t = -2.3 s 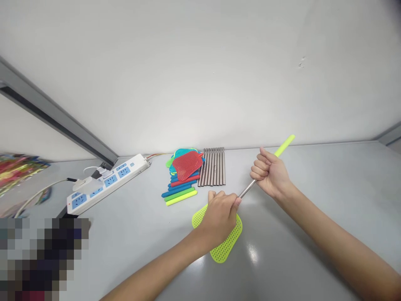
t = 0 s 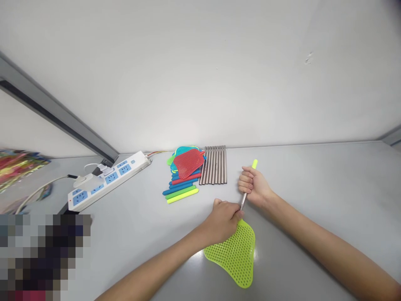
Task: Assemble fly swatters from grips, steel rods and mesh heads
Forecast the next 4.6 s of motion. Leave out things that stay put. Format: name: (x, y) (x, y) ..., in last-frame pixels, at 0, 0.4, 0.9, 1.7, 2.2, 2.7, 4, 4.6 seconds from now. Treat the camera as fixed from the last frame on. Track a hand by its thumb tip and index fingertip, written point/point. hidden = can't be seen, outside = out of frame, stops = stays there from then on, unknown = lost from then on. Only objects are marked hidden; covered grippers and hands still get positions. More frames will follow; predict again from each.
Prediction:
neon yellow fly swatter: (241, 214) (241, 212) (229, 201) (225, 160) (225, 159) (224, 150) (220, 157) (220, 156)
left hand: (241, 210)/(235, 221) (242, 207)/(235, 220) (232, 198)/(224, 208) (197, 157)/(199, 152) (193, 157)/(197, 154) (182, 154)/(192, 150) (183, 154)/(189, 154) (191, 154)/(192, 159)
right hand: (243, 167)/(255, 177) (244, 167)/(256, 176) (245, 165)/(253, 172) (264, 152)/(263, 155) (269, 151)/(267, 152) (270, 152)/(267, 151) (265, 147)/(266, 152) (267, 145)/(267, 156)

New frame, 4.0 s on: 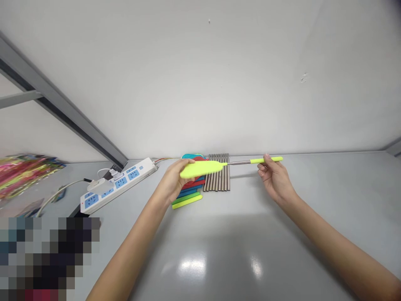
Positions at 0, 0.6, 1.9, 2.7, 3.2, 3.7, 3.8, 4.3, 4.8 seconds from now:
neon yellow fly swatter: (224, 165) (224, 163) (244, 176) (241, 174) (255, 165) (263, 167) stops
left hand: (190, 161)/(195, 161) (198, 161)/(198, 165) (220, 179)/(218, 191) (217, 168)/(220, 175) (235, 159)/(239, 162) (249, 170)/(243, 159) (248, 170)/(245, 160) (241, 168)/(246, 164) (190, 182)/(196, 179)
right hand: (266, 156)/(267, 161) (269, 154)/(269, 165) (248, 170)/(244, 170) (235, 201)/(227, 197) (224, 209)/(218, 211) (223, 208)/(218, 212) (223, 208)/(217, 212) (223, 207)/(217, 211) (231, 197)/(228, 196)

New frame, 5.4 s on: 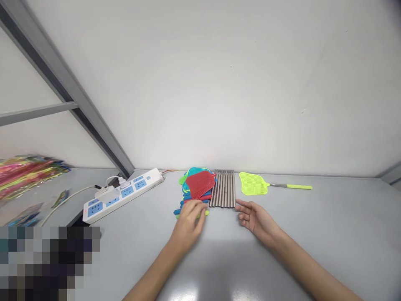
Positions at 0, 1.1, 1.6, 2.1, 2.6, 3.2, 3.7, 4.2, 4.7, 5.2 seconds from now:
steel rod: (234, 188) (234, 188) (237, 189) (237, 190) (259, 204) (267, 214) stops
red grip: (199, 198) (199, 198) (199, 198) (199, 198) (199, 198) (199, 198) (200, 200) (201, 200) (201, 195) (203, 223)
left hand: (203, 212)/(210, 208) (241, 219)/(242, 202) (249, 211)/(246, 198) (245, 205)/(246, 203) (262, 225)/(264, 225) (187, 201)/(186, 198) (188, 204)/(186, 203) (189, 204)/(186, 203) (183, 196)/(183, 196) (204, 200)/(207, 199)
right hand: (245, 203)/(239, 200) (245, 200)/(240, 199) (253, 199)/(248, 195) (262, 195)/(258, 189) (258, 193)/(249, 193) (259, 193)/(250, 193) (259, 193)/(249, 192) (258, 193)/(249, 192) (258, 192)/(250, 193) (260, 192)/(258, 202)

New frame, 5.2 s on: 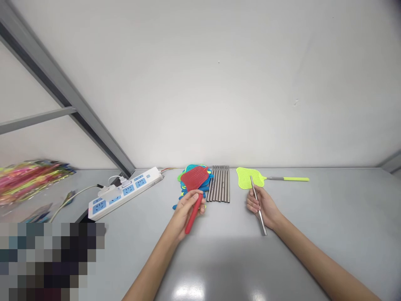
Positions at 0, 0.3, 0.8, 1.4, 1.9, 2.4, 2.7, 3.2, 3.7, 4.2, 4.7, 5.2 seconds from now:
steel rod: (258, 206) (259, 207) (254, 206) (244, 197) (247, 195) (247, 194) (247, 194) (247, 193) (244, 192) (245, 185) (258, 186) (246, 199)
red grip: (194, 214) (226, 228) (229, 229) (228, 227) (225, 227) (225, 227) (224, 227) (223, 231) (223, 231) (224, 231) (219, 220) (224, 219)
left hand: (199, 195)/(203, 193) (234, 210)/(237, 211) (237, 211)/(243, 213) (235, 208)/(241, 214) (232, 205)/(241, 214) (231, 204)/(239, 214) (231, 205)/(240, 214) (232, 205)/(241, 214) (232, 206)/(242, 214) (231, 212)/(243, 220) (222, 198)/(234, 200) (221, 198)/(231, 199)
right hand: (254, 186)/(253, 195) (255, 186)/(255, 197) (250, 185)/(246, 194) (245, 178)/(240, 184) (257, 179)/(251, 185) (260, 181)/(255, 184) (259, 180)/(253, 184) (258, 180)/(250, 185) (251, 179)/(245, 186) (249, 171)/(246, 171) (257, 167)/(255, 168) (242, 180)/(240, 182)

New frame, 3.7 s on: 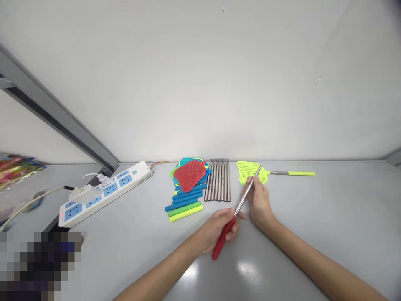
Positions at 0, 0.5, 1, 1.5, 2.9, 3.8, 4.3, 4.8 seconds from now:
steel rod: (247, 191) (252, 187) (267, 188) (251, 201) (259, 186) (246, 203) (245, 201) (250, 206)
red grip: (224, 237) (226, 238) (219, 225) (225, 224) (229, 234) (229, 240) (229, 236) (230, 236)
left hand: (234, 209)/(246, 218) (233, 216)/(248, 226) (222, 200)/(236, 202) (221, 198)/(233, 200) (238, 214)/(247, 223) (238, 217)/(243, 232) (239, 215)/(246, 225) (243, 217)/(248, 229)
right hand: (256, 176)/(249, 184) (258, 169)/(254, 170) (267, 164)/(265, 165) (247, 178)/(244, 180) (264, 169)/(262, 173) (241, 190)/(240, 195) (246, 183)/(242, 186) (252, 179)/(261, 191)

